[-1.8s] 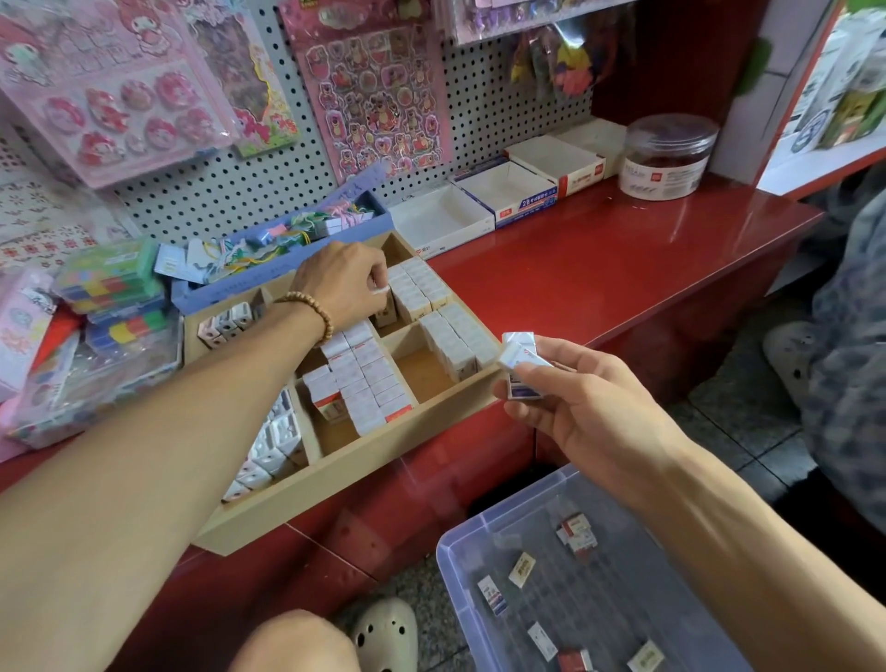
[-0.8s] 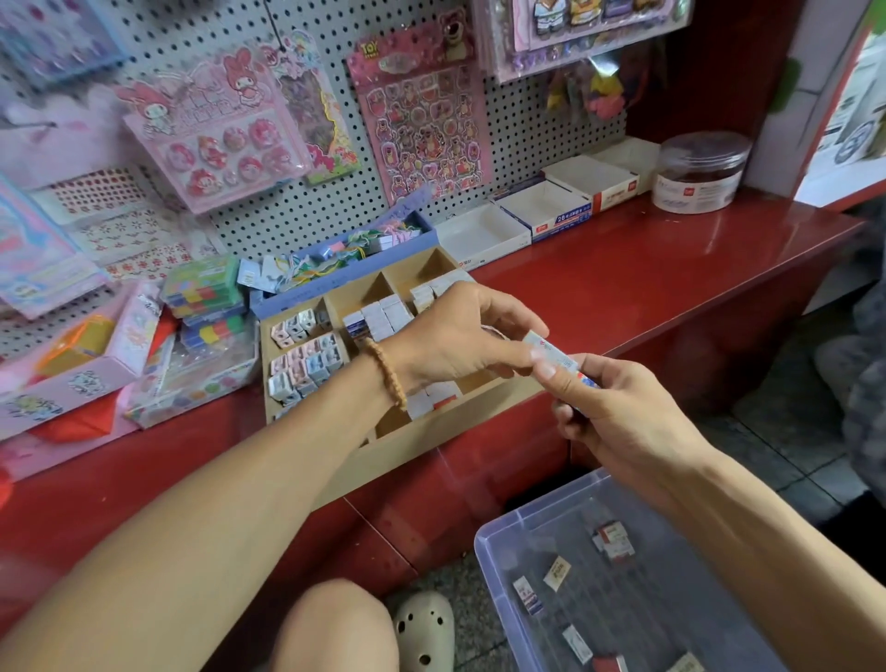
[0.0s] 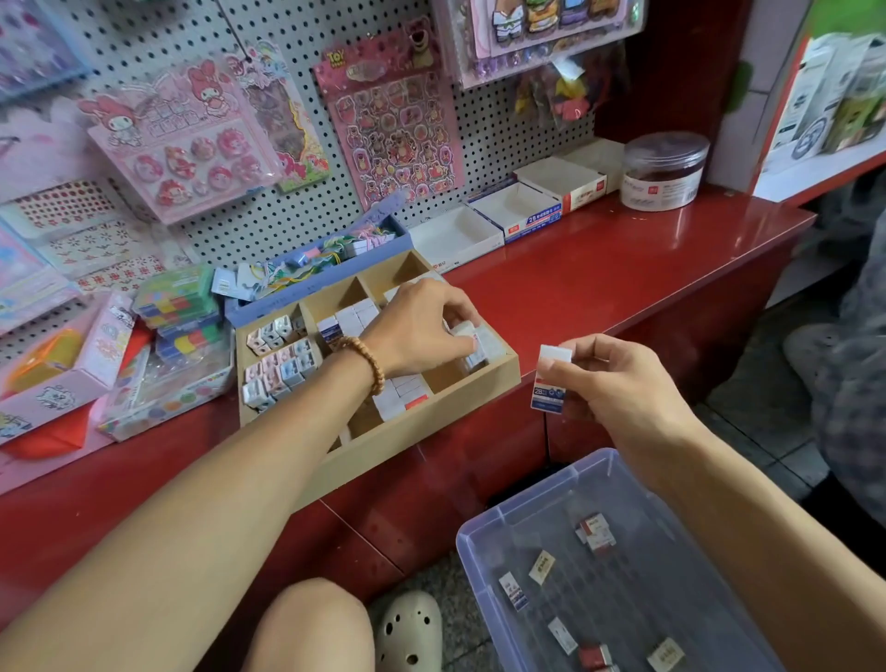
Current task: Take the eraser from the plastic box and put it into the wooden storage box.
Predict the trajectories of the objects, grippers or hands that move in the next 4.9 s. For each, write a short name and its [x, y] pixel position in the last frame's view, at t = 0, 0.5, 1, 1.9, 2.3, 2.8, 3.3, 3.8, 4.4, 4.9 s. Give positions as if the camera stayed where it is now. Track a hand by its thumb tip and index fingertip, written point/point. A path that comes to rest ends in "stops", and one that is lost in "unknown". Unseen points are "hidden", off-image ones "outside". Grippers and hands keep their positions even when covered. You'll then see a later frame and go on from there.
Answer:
blue and white eraser: [551, 380] [539, 365] [474, 341] [329, 332] stops
blue and white eraser: hidden hidden hidden hidden hidden hidden hidden hidden [590, 527] [579, 555]
red and white eraser: [594, 527] [594, 527] [594, 527] [594, 527] [594, 527] [594, 527] [594, 527] [594, 527] [580, 536] [571, 567]
left hand: [471, 338]/[476, 325] [467, 346]/[482, 349] [468, 340]/[477, 309] [329, 325]/[328, 318] [337, 328]/[330, 318] [392, 416]/[386, 408] outside [580, 671]/[564, 667] [572, 656]/[558, 649] [567, 652]/[555, 652]
right hand: [538, 359]/[546, 364] [541, 353]/[547, 337] [473, 355]/[496, 351] [466, 345]/[469, 345] [477, 356]/[472, 359] [509, 373]/[509, 380] [593, 499]/[593, 503] [587, 568]/[601, 534] [557, 569]/[568, 550] [572, 576]/[573, 555]

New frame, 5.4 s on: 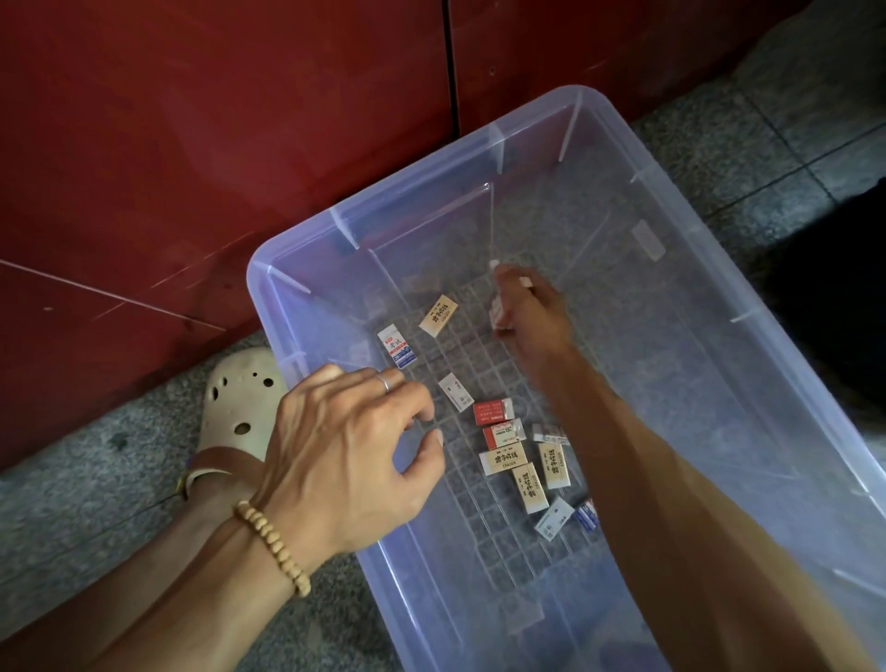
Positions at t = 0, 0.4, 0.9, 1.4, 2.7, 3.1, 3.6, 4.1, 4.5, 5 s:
beige eraser: [439, 316] [449, 312] [471, 304] hidden hidden hidden hidden hidden hidden hidden
blue and white eraser: [468, 298] [447, 297] hidden hidden hidden hidden hidden hidden hidden hidden
red and white eraser: [500, 310] [430, 322] [506, 337] hidden hidden hidden hidden hidden hidden hidden
left hand: [440, 427]/[423, 429] [436, 422]/[419, 427] [430, 393]/[417, 405] unknown
right hand: [494, 270]/[494, 285] [424, 330]/[432, 298] [471, 286]/[474, 285] unknown

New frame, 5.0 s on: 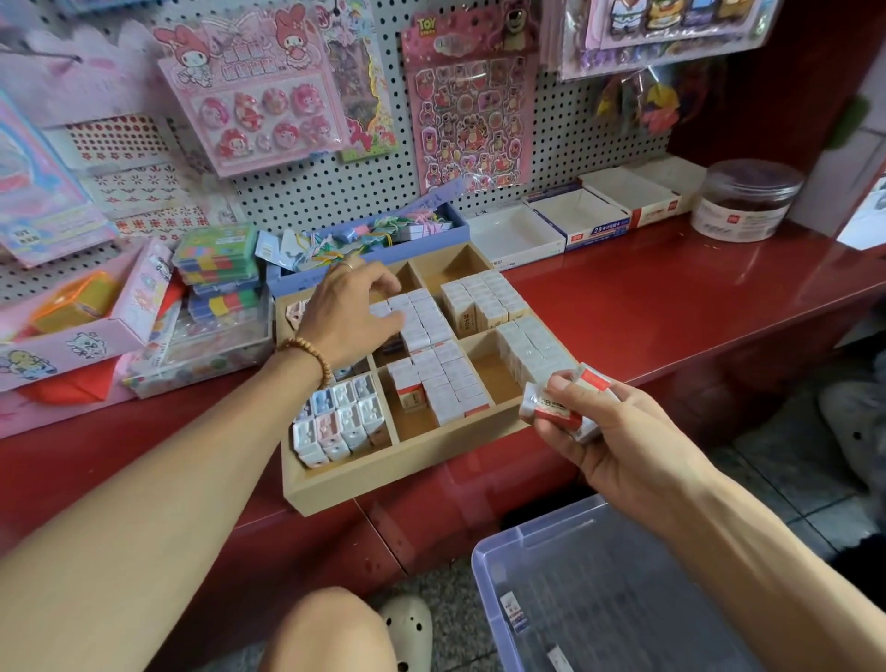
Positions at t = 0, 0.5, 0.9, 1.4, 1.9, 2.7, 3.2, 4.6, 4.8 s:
red and white eraser: [552, 410] [533, 400] [482, 402] [533, 401] [399, 388] [415, 402] hidden [418, 402] [418, 402]
white eraser: [594, 384] [587, 395] [574, 403] [612, 417] [587, 400] [586, 400] [562, 384] [500, 338] [505, 346]
left hand: [402, 314]/[396, 295] [538, 402]/[533, 387] [483, 400]/[476, 392] [547, 413]/[529, 389] [397, 390]/[400, 357] [414, 407]/[418, 396] [457, 369]/[449, 371] [505, 342]/[501, 325] [542, 394]/[537, 382]
right hand: [546, 377]/[533, 376] [558, 356]/[528, 362] [560, 357]/[561, 366] [553, 368]/[574, 390] [572, 387]/[552, 380] [576, 376]/[565, 377] [562, 394]/[574, 378] [656, 388]/[651, 396] [662, 403]/[660, 409]

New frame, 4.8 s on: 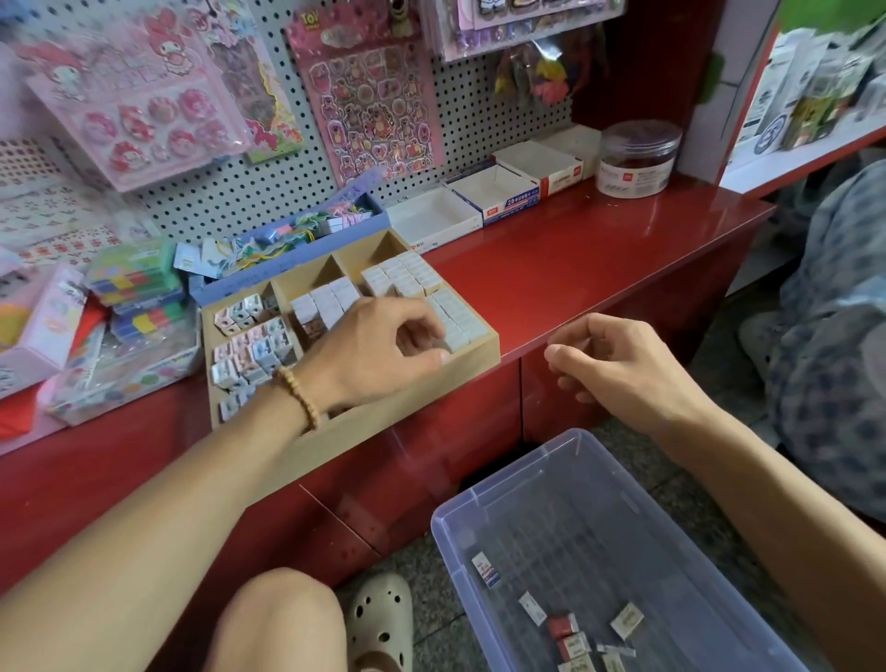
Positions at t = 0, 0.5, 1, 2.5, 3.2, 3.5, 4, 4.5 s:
white eraser: [414, 318] [422, 337] hidden hidden hidden hidden hidden hidden
white eraser: [533, 608] [533, 608] hidden hidden hidden hidden hidden [566, 592]
beige eraser: [576, 665] [576, 665] [576, 665] [576, 665] [562, 639] [574, 629] [570, 613] [594, 559]
red and white eraser: [573, 646] [573, 646] [573, 646] [573, 646] hidden hidden hidden [580, 579]
red eraser: [562, 626] [562, 626] [562, 626] [562, 626] [569, 620] [572, 617] [577, 613] [579, 558]
blue and white eraser: [485, 568] [485, 568] [485, 568] [540, 591] hidden hidden hidden hidden
left hand: [447, 355]/[442, 345] [543, 601]/[541, 592] [512, 665]/[504, 656] [547, 663]/[528, 648] [543, 658]/[529, 657] [542, 655]/[532, 662] [542, 656]/[533, 665] [577, 629]/[553, 595]
right hand: [548, 346]/[547, 352] [586, 465]/[586, 464] [525, 593]/[517, 565] [549, 596]/[531, 574] [563, 652]/[568, 617] [567, 638]/[594, 615] [560, 614]/[585, 611] [595, 508]/[582, 553]

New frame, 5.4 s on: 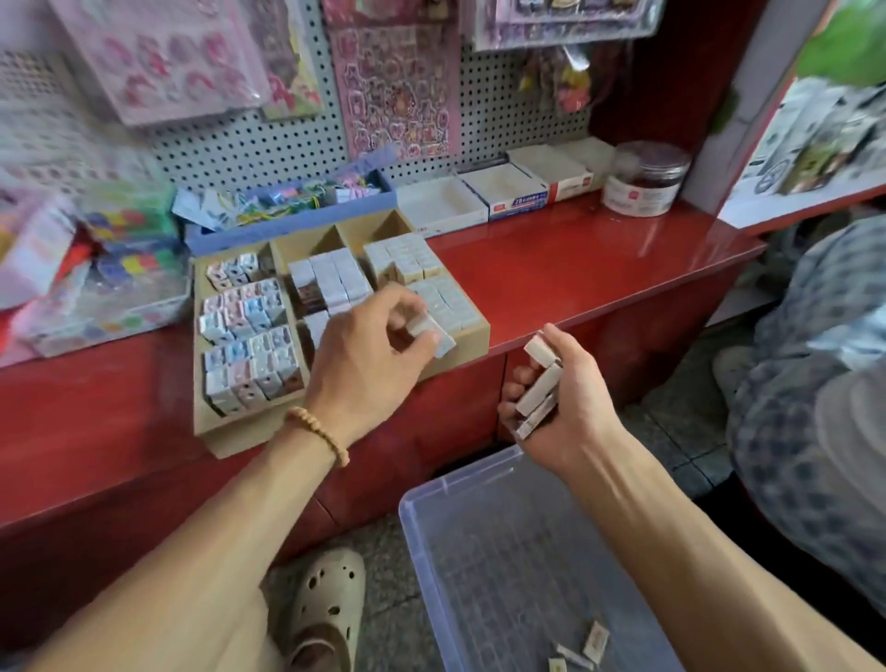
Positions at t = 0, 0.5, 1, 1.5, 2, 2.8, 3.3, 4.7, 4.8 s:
white eraser: [432, 334] [407, 297] stops
beige eraser: [541, 352] [509, 306] [488, 294] [413, 253] [385, 267] stops
red and white eraser: [539, 389] [533, 342] [513, 334] [495, 320] [498, 302] [454, 299] [309, 344] [312, 328] hidden
red eraser: [540, 412] [522, 367] [515, 363] [494, 353] [509, 344] [483, 365] [492, 394] [446, 378] [401, 366]
blue and white eraser: [527, 427] [529, 400] [521, 398] [503, 391] [509, 388] [486, 397] [491, 422] [491, 441] [496, 442]
left hand: [437, 332]/[426, 322] [416, 297]/[407, 285] [409, 275]/[421, 262] [414, 268]/[413, 245] [384, 260]/[388, 249] [460, 310]/[462, 305] [317, 350]/[313, 326] [428, 366]/[435, 376] [386, 354]/[387, 363]
right hand: [537, 324]/[532, 357] [517, 321]/[510, 334] [496, 303]/[477, 317] [515, 276]/[488, 322] [516, 278]/[489, 311] [460, 296]/[447, 307] [482, 340]/[473, 346] [481, 351]/[456, 378] [490, 354]/[464, 384]

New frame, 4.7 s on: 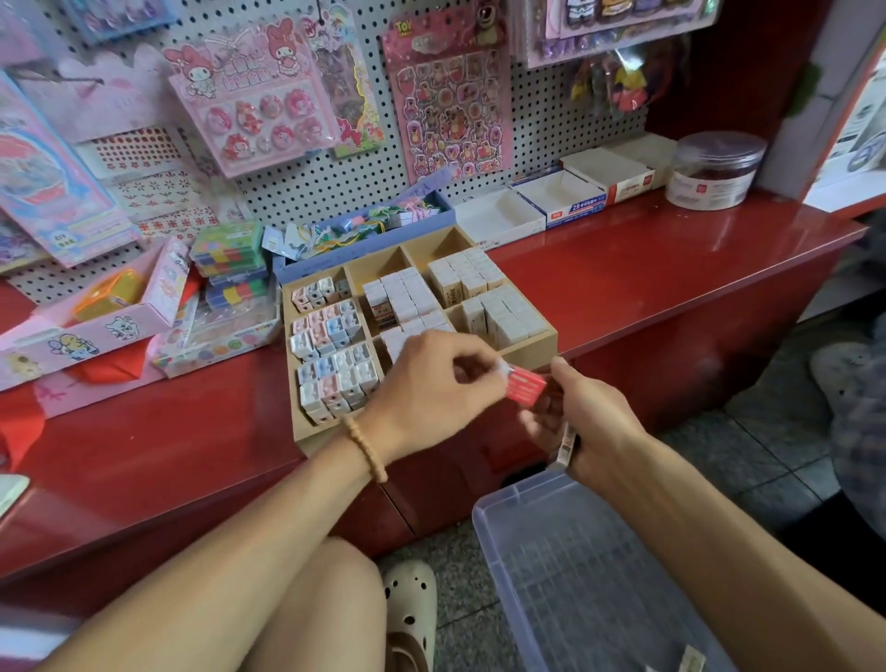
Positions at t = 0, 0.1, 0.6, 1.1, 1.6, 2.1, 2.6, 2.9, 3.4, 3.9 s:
red eraser: [522, 384] [477, 374] [406, 366] [406, 370] stops
blue and white eraser: [566, 446] [572, 447] [566, 442] [567, 437] [549, 440] [531, 401] [418, 323] [363, 298] [381, 301] [373, 305]
left hand: [502, 374]/[509, 383] [461, 363]/[463, 372] [404, 352]/[399, 360] [407, 355]/[401, 357] [422, 377]/[404, 381] [515, 411]/[529, 389] [414, 321]/[420, 299] [366, 294]/[369, 279] [383, 303]/[388, 288] [391, 310]/[387, 300]
right hand: [551, 357]/[528, 385] [560, 361]/[536, 391] [549, 359]/[531, 382] [548, 360]/[528, 379] [543, 360]/[521, 378] [550, 331]/[520, 348] [440, 336]/[443, 350] [471, 315]/[473, 327] [492, 330]/[497, 341] [525, 340]/[523, 348]

